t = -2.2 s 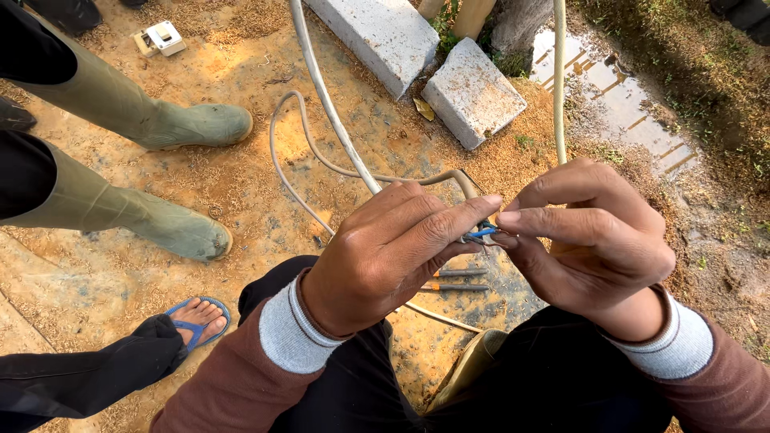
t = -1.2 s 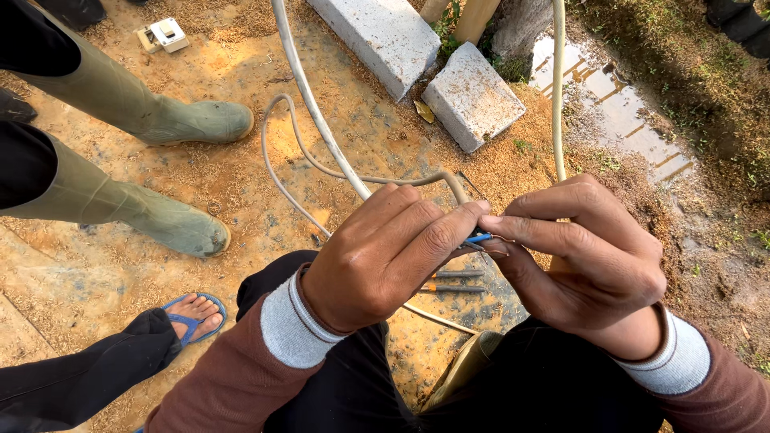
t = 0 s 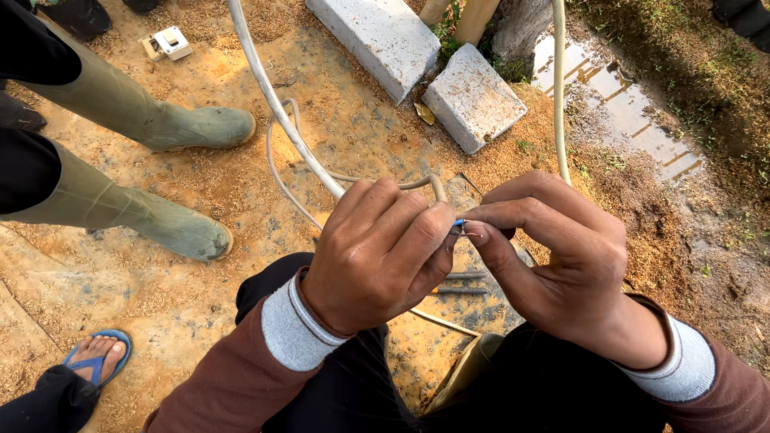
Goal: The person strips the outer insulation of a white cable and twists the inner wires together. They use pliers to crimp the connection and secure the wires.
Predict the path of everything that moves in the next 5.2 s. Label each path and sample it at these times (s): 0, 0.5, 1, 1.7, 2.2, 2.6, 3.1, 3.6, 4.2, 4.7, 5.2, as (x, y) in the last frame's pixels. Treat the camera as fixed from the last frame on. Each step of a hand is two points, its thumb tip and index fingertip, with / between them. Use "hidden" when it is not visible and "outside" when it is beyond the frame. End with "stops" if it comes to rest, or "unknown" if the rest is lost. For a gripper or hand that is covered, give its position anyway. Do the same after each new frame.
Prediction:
thick white cable: (279, 113) (289, 113) (297, 116) (325, 117) (310, 124) (309, 123) (309, 126) (283, 128) (291, 131) (286, 122) (294, 124)
thin beige cable: (331, 173) (336, 173) (321, 170) (358, 172) (348, 175) (347, 170) (361, 169) (328, 174) (329, 166) (341, 161) (332, 170)
left hand: (452, 226)/(451, 203) (446, 235)/(457, 203) (451, 240)/(450, 206) (455, 255)/(453, 234) (445, 255)/(446, 235) (436, 247)/(437, 224) (437, 266)/(446, 232) (434, 254)/(440, 230) (441, 252)/(434, 243) (438, 262)/(433, 245) (439, 275)/(435, 258)
right hand: (468, 222)/(474, 215) (468, 230)/(477, 216) (484, 236)/(472, 219) (471, 241)/(468, 231) (460, 239)/(470, 225) (462, 256)/(472, 245) (477, 255)/(481, 231) (472, 258)/(473, 250) (472, 253)/(495, 260) (479, 263)/(481, 237) (473, 278)/(464, 262)

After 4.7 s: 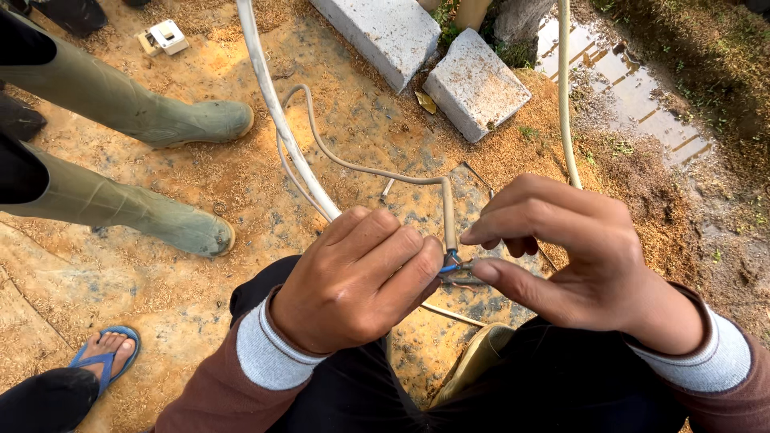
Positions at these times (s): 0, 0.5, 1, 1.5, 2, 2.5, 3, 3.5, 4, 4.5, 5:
thick white cable: (278, 118) (286, 121) (288, 125) (256, 123) (260, 121) (274, 115) (313, 111) (328, 83) (352, 48) (346, 52) (354, 63)
thin beige cable: (336, 159) (326, 168) (328, 167) (322, 165) (319, 165) (330, 169) (359, 166) (350, 161) (329, 180) (322, 198) (346, 182)
left hand: (435, 264)/(429, 247) (435, 277)/(431, 259) (438, 280)/(431, 271) (434, 258)/(428, 243) (442, 261)/(433, 236) (427, 265)/(427, 239) (429, 250)/(442, 215) (466, 243)/(467, 223) (479, 232)/(481, 215) (470, 231)/(474, 213) (466, 250)/(471, 232)
right hand: (476, 267)/(479, 239) (470, 281)/(461, 265) (475, 294)/(455, 274) (467, 251)/(478, 235) (459, 265)/(472, 243) (464, 269)/(471, 245) (469, 219)/(478, 199) (469, 232)/(495, 193) (478, 207)/(484, 192) (464, 235)/(467, 214) (465, 253)/(463, 226)

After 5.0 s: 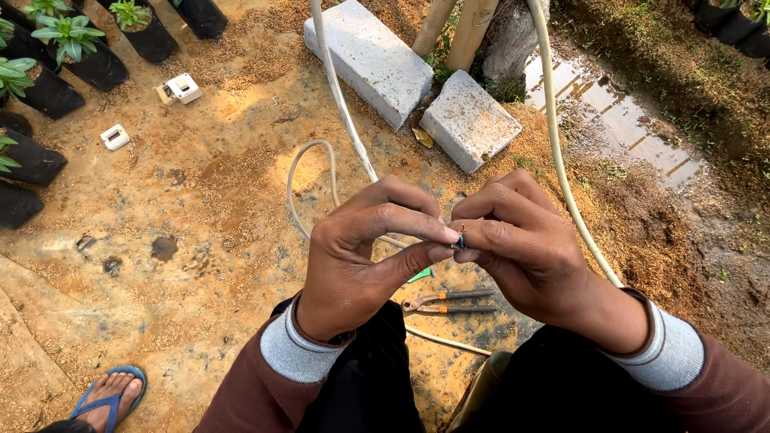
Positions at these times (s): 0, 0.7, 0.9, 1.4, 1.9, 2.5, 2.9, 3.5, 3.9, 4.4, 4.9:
thick white cable: (337, 96) (327, 105) (329, 105) (334, 103) (349, 104) (342, 104) (316, 126) (302, 133) (285, 136) (278, 143) (276, 148)
thin beige cable: (336, 198) (352, 184) (348, 186) (358, 183) (366, 171) (341, 177) (318, 194) (313, 191) (302, 194) stops
left hand: (446, 254)/(448, 237) (446, 254)/(442, 236) (450, 253)/(445, 235) (450, 240)/(445, 225) (439, 237)/(437, 222) (445, 237)/(435, 221) (453, 235)/(445, 220) (461, 239)/(451, 217) (462, 236)/(447, 217) (465, 247)/(457, 221) (457, 243)/(457, 219)
right hand: (447, 259)/(444, 234) (449, 254)/(447, 230) (446, 252)/(456, 228) (451, 244)/(455, 228) (445, 236)/(452, 224) (469, 234)/(490, 202) (462, 235)/(463, 220) (470, 232)/(468, 237) (469, 253)/(458, 258) (483, 243)/(489, 222) (476, 234)/(485, 223)

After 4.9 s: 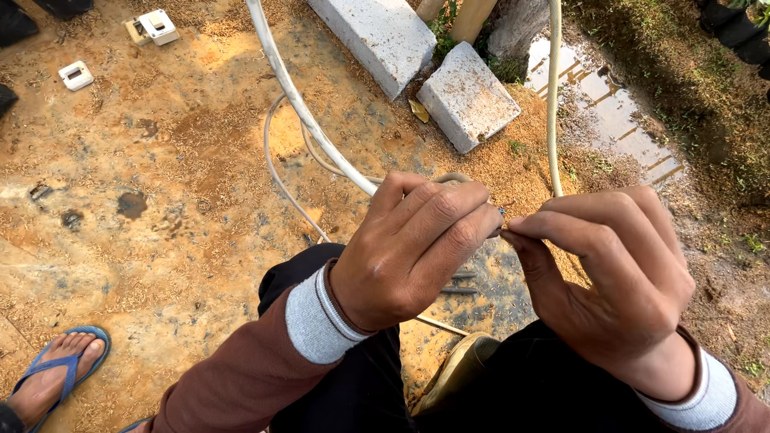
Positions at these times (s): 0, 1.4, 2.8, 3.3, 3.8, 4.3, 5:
thick white cable: (300, 108) (281, 112) (256, 74) (237, 72) (264, 82) (304, 114) (304, 113)
thin beige cable: (321, 162) (333, 160) (319, 153) (344, 182) (338, 165) (346, 142) (352, 138)
pliers with orange and black handles: (456, 284) (456, 284) hidden (481, 301) (632, 320) (594, 375) (601, 371)
left hand: (489, 234)/(496, 208) (480, 227)/(486, 197) (502, 214)/(502, 192) (497, 217)/(489, 198) (483, 220)/(480, 194) (471, 268)/(479, 250) (481, 268)/(483, 258)
right hand: (509, 226)/(525, 215) (560, 247)/(508, 212) (474, 312)/(463, 292) (474, 310)/(484, 305) (688, 378)/(614, 374) (665, 421)/(595, 420) (657, 408)/outside

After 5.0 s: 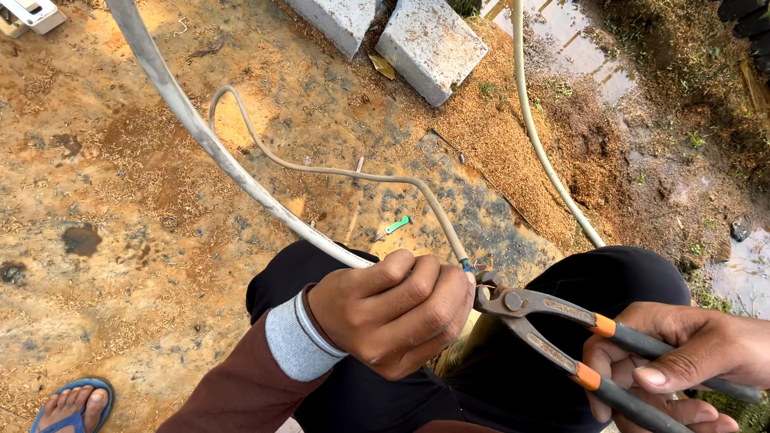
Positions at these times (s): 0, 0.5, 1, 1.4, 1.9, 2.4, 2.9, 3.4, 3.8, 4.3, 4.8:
thick white cable: (212, 147) (190, 152) (187, 160) (190, 160) (182, 149) (216, 156) (235, 158) (238, 159) (223, 155) (244, 153) (258, 151)
thin beige cable: (284, 164) (280, 162) (279, 173) (285, 172) (295, 174) (290, 180) (286, 177) (297, 177) stops
pliers with orange and black handles: (582, 344) (579, 352) (560, 334) (561, 335) (565, 335) (576, 313) (585, 307) (600, 294) (594, 292) (594, 262) (596, 265)
left hand: (462, 288)/(463, 277) (461, 293)/(467, 273) (460, 278)/(459, 255) (464, 282)/(462, 260) (457, 285)/(462, 265) (449, 289)/(458, 269) (449, 299)/(462, 275) (455, 293)/(459, 272) (447, 292)/(458, 269) (453, 300)/(463, 277) (453, 304)/(462, 281)
right hand: (636, 373)/(612, 410) (619, 389)/(622, 418) (591, 374)/(585, 354) (598, 379)/(565, 362) (602, 373)/(565, 352) (600, 346)/(561, 307) (593, 330)/(582, 298) (609, 320)/(607, 292) (621, 326)/(595, 275) (629, 283)/(614, 212) (645, 273)/(632, 222)

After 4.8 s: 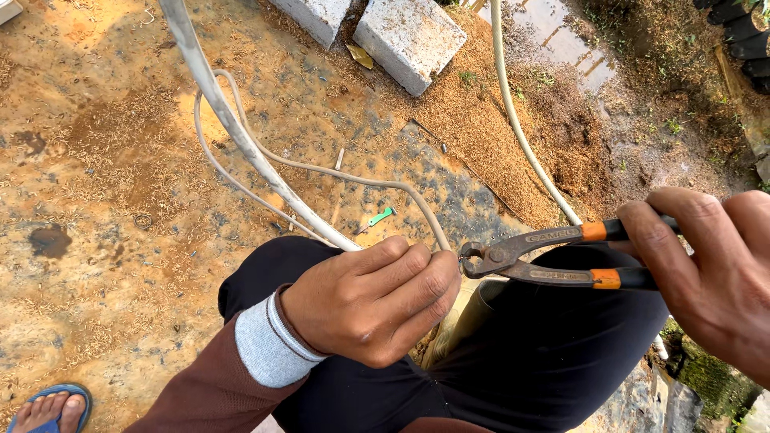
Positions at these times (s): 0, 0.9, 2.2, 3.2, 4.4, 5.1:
thick white cable: (239, 137) (206, 125) (171, 71) (191, 43) (215, 51) (235, 60)
thin beige cable: (284, 161) (278, 164) (349, 124) (350, 124) (349, 130) (346, 132)
pliers with orange and black handles: (587, 255) (579, 273) (486, 360) (482, 357) (485, 370) (490, 368)
left hand: (440, 294)/(449, 270) (425, 270)/(430, 254) (402, 240)/(430, 212) (411, 254)/(431, 225) (414, 269)/(436, 238) (414, 274)/(437, 245)
right hand: (637, 263)/(625, 211) (570, 301)/(546, 292) (521, 381)/(486, 393) (524, 375)/(492, 403) (518, 385)/(488, 396) (519, 383)/(506, 401)

